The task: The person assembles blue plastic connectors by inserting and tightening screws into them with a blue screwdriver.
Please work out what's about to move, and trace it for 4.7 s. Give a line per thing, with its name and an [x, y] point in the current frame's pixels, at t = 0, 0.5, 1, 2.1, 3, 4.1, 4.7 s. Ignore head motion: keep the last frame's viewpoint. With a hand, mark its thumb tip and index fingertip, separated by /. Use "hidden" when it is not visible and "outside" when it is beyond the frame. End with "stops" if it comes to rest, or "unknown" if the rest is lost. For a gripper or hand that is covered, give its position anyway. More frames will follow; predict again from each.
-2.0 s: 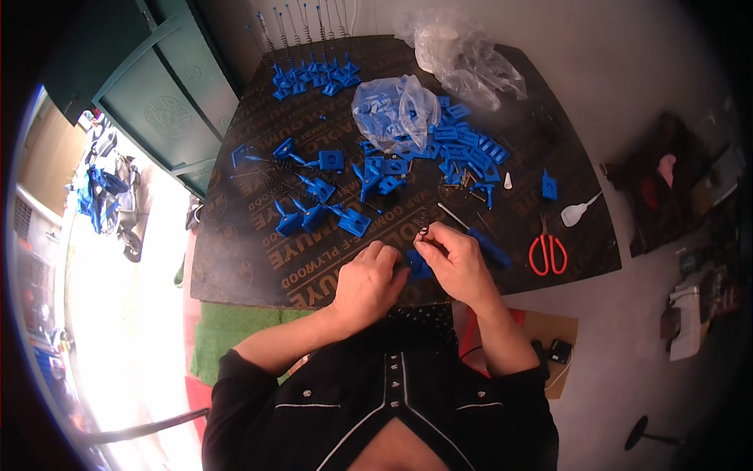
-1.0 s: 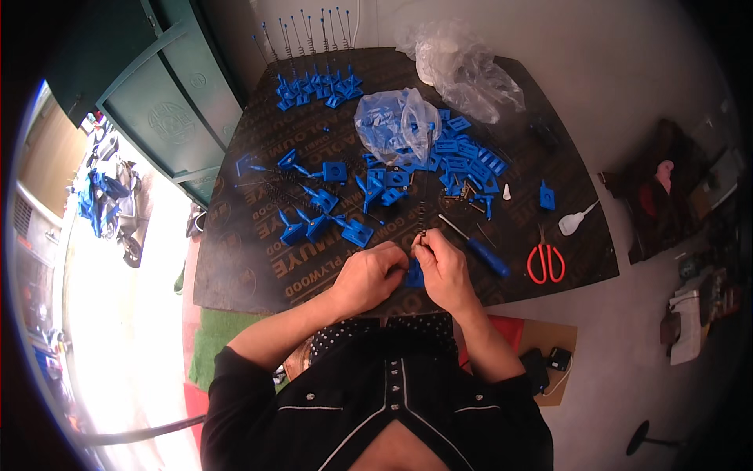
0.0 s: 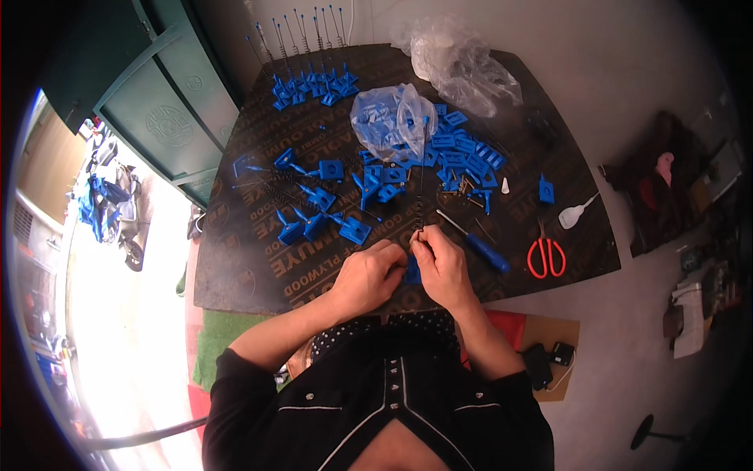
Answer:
blue-handled screwdriver: [475, 243] [475, 243] [475, 243] [475, 243] [475, 243] [472, 241] [445, 251]
blue plastic connector: [412, 270] [411, 269] [412, 268] [411, 266] [411, 257] [385, 219] [385, 223]
black spring wire with blue tip: [420, 210] [422, 210] [426, 213] [432, 218] [422, 211] [373, 147] [377, 152]
left hand: [398, 273]/[401, 263] [397, 270]/[401, 261] [391, 283]/[402, 269] [399, 276]/[399, 260] [411, 241]/[417, 238] [382, 204]/[382, 207] [381, 208]/[382, 210]
right hand: [417, 242]/[419, 241] [418, 240]/[421, 241] [419, 240]/[420, 240] [421, 238]/[421, 242] [420, 220]/[421, 222] [485, 259]/[491, 245] [474, 264]/[471, 251]

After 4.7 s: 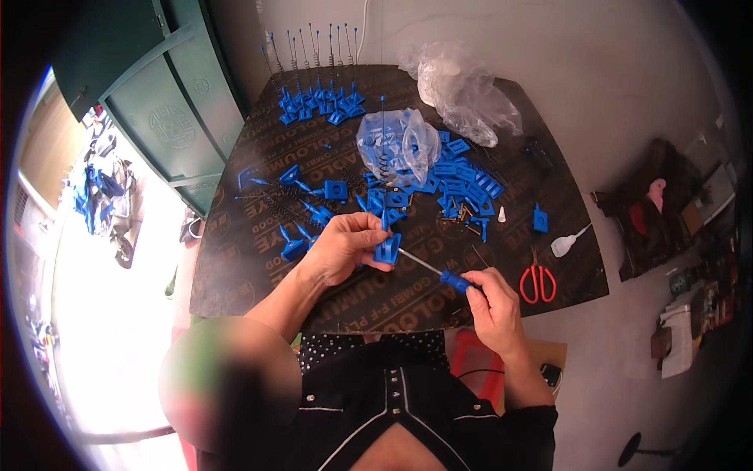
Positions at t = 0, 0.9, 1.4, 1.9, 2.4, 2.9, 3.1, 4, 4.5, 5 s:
blue-handled screwdriver: [445, 277] [443, 280] [446, 278] [451, 270] [452, 272] [450, 267] [451, 271] [448, 270] [450, 272] [458, 252]
blue plastic connector: [387, 246] [389, 257] [394, 265] stops
black spring wire with blue tip: [384, 177] [401, 189] [406, 201] stops
left hand: [385, 231]/[384, 234] [390, 242]/[391, 244] [397, 252]/[397, 253] [400, 249]/[398, 251] [402, 248]/[399, 250] [401, 244]/[397, 247] [402, 244]/[399, 248] stops
right hand: [471, 289]/[469, 277] [468, 287]/[466, 278] [471, 278]/[460, 280] [469, 275]/[471, 267] [472, 279]/[475, 267] [474, 274]/[473, 264] [471, 281]/[471, 264] [469, 277]/[469, 267] [465, 283]/[467, 268] [448, 262]/[449, 254]

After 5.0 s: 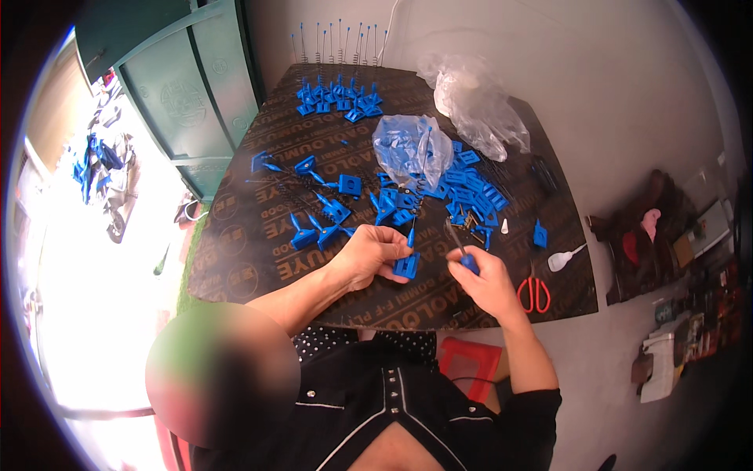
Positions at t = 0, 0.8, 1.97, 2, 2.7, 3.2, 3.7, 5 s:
blue-handled screwdriver: [465, 256] [451, 221] [447, 225] [447, 225] [447, 225] [447, 224] [447, 224] [438, 224]
black spring wire with blue tip: [418, 203] [439, 224] [438, 227] [438, 227] [438, 226] [438, 225] [438, 225] [447, 217]
right hand: [453, 265]/[454, 258] [431, 227]/[433, 232] [430, 232]/[430, 239] [430, 232]/[430, 239] [430, 232]/[431, 238] [431, 230]/[431, 238] [431, 230]/[431, 238] [423, 239]/[428, 237]

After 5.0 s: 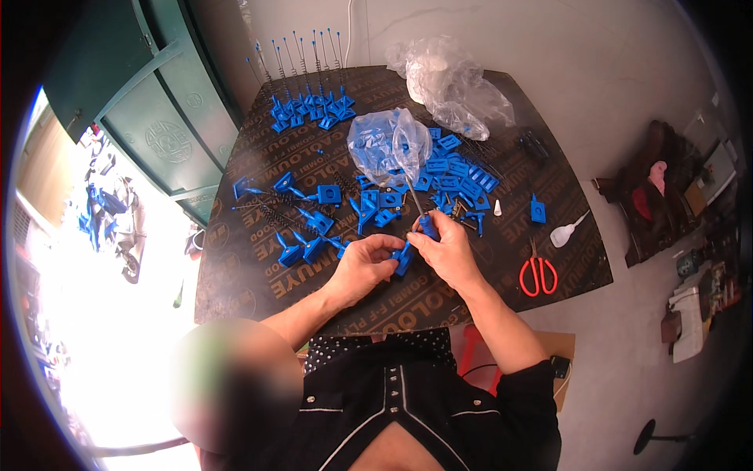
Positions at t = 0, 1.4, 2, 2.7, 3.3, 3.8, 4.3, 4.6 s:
blue-handled screwdriver: [424, 219] [473, 209] [495, 211] [468, 220] [431, 220] [433, 231] [434, 239] [430, 241]
black spring wire with blue tip: [432, 210] [479, 193] hidden hidden hidden hidden hidden hidden
left hand: [399, 263]/[402, 248] [393, 252]/[394, 247] [394, 257]/[402, 235] [397, 255]/[405, 225] [396, 262]/[403, 228] [394, 265]/[395, 241] stops
right hand: [409, 236]/[416, 233] [475, 219]/[480, 224] [497, 221]/[502, 228] [447, 230]/[445, 232] [410, 234]/[409, 235] [413, 247]/[416, 243] [415, 250]/[417, 244] [410, 254]/[413, 243]

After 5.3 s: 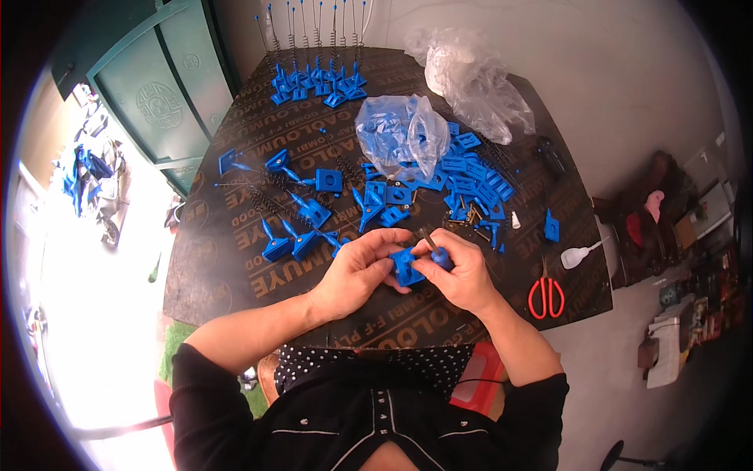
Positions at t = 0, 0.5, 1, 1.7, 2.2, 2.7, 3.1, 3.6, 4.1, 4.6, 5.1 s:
blue-handled screwdriver: [437, 251] [439, 246] [443, 248] [442, 254] [443, 255] [443, 252] [433, 246] [450, 251] [449, 303] stops
left hand: [391, 265]/[407, 234] [390, 259]/[398, 227] [394, 264]/[398, 239] [400, 266]/[403, 264] [400, 271]/[403, 264] [399, 271]/[403, 253] [402, 273]/[412, 261] [389, 250]/[395, 244] [388, 248]/[393, 240] [392, 258]/[400, 248] [395, 261]/[403, 254]
right hand: [414, 265]/[419, 251] [417, 263]/[419, 243] [414, 264]/[415, 254] [418, 264]/[424, 256] [419, 264]/[425, 256] [419, 262]/[425, 257] [411, 259]/[421, 255] [454, 272]/[448, 263] [457, 314]/[452, 304] [458, 314]/[454, 308] [463, 303]/[453, 316]

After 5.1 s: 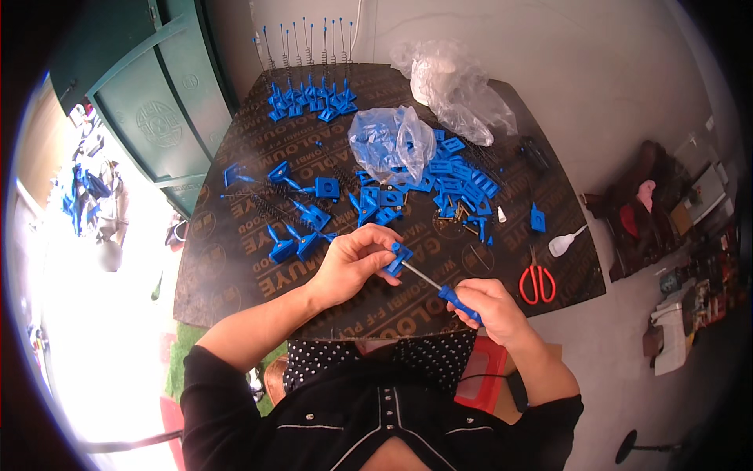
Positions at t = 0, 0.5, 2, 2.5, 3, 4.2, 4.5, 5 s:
blue-handled screwdriver: [447, 293] [446, 278] [454, 277] [459, 283] [460, 284] [457, 281] stops
left hand: [392, 256]/[399, 249] [391, 250]/[394, 242] [388, 251]/[395, 239] [392, 258]/[398, 254] [393, 270]/[394, 262] [391, 271]/[390, 263] stops
right hand: [457, 292]/[449, 305] [452, 288]/[458, 276] [457, 285]/[462, 281] [463, 289]/[465, 284] [465, 290]/[465, 284] [461, 291]/[466, 278] stops

